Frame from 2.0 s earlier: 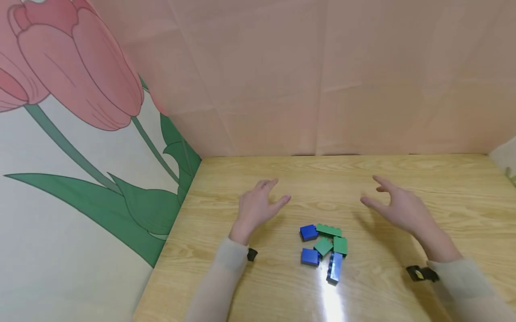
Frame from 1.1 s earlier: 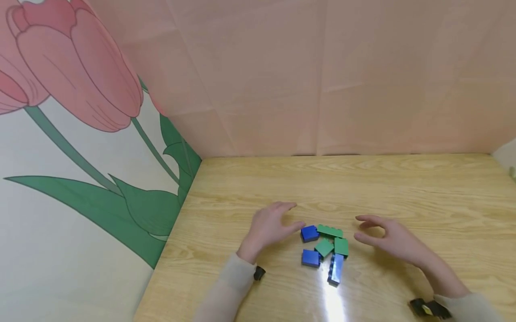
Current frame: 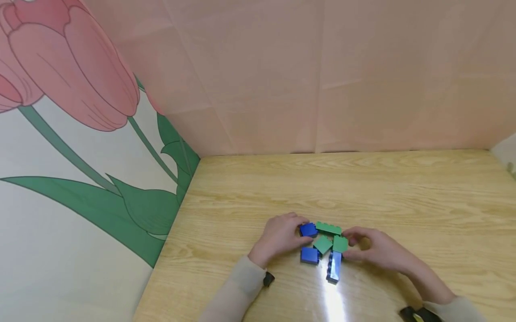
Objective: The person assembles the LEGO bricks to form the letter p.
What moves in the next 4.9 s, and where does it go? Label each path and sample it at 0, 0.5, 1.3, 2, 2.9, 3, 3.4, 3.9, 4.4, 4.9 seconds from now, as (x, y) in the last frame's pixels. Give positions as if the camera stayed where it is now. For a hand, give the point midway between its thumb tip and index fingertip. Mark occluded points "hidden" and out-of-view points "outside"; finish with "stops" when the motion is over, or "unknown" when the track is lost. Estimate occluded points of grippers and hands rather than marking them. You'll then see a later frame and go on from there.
small blue square brick: (308, 230) (308, 230) (305, 227) (307, 220) (318, 200) (319, 198) (324, 197) (323, 202) stops
small green square brick: (340, 244) (341, 244) (347, 242) (348, 238) (349, 233) (349, 233) (350, 231) (348, 220) (342, 205) (337, 194)
left hand: (321, 232) (321, 232) (318, 228) (320, 223) (328, 200) (329, 198) (333, 198) (332, 202) stops
right hand: (351, 245) (352, 246) (360, 244) (361, 240) (360, 234) (360, 234) (360, 232) (358, 218) (353, 203) (347, 190)

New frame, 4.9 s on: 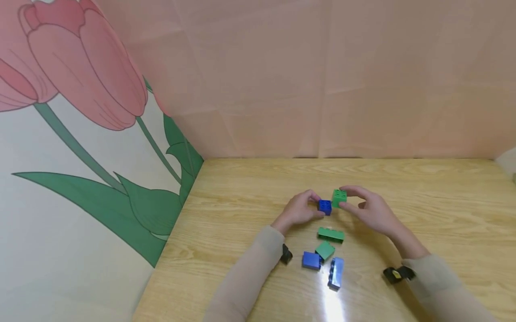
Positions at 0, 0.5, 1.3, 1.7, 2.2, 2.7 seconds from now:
small green square brick: (339, 199) (330, 197) (326, 200) stops
right hand: (350, 196) (341, 195) (337, 196) stops

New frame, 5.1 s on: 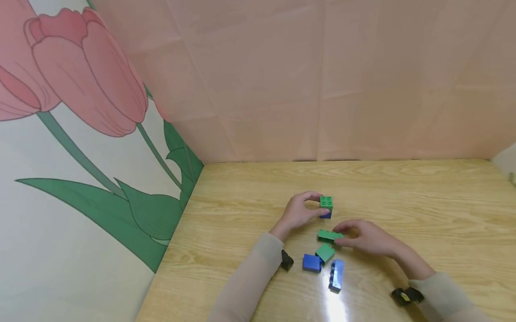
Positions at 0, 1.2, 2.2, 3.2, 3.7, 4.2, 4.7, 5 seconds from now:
long green brick: (331, 236) (334, 231) (336, 205) (334, 198) stops
right hand: (344, 236) (348, 233) (352, 206) (347, 198) stops

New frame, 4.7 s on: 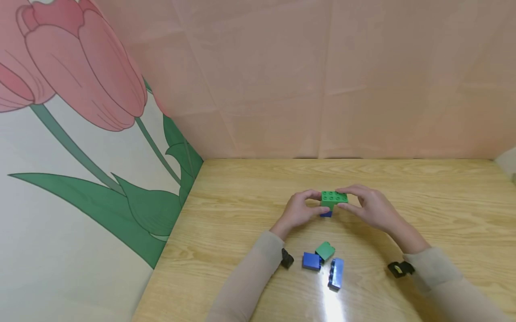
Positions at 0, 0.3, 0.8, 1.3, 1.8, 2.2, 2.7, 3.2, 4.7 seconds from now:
small green square brick: (325, 251) (325, 251) (325, 251) (325, 251) (325, 251) (325, 251) (324, 251) (324, 248) (329, 200)
right hand: (348, 199) (349, 199) (358, 202) (352, 221) (341, 239) (335, 248) (335, 252) (336, 249) (345, 197)

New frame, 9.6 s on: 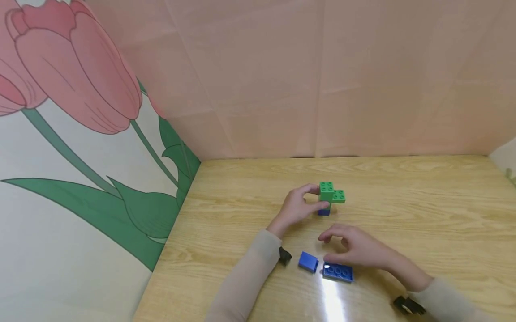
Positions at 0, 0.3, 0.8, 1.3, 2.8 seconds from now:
small blue square brick: (308, 262) (308, 262) (308, 262) (309, 261) (339, 214)
right hand: (331, 249) (327, 258) (321, 266) (320, 268) (352, 216)

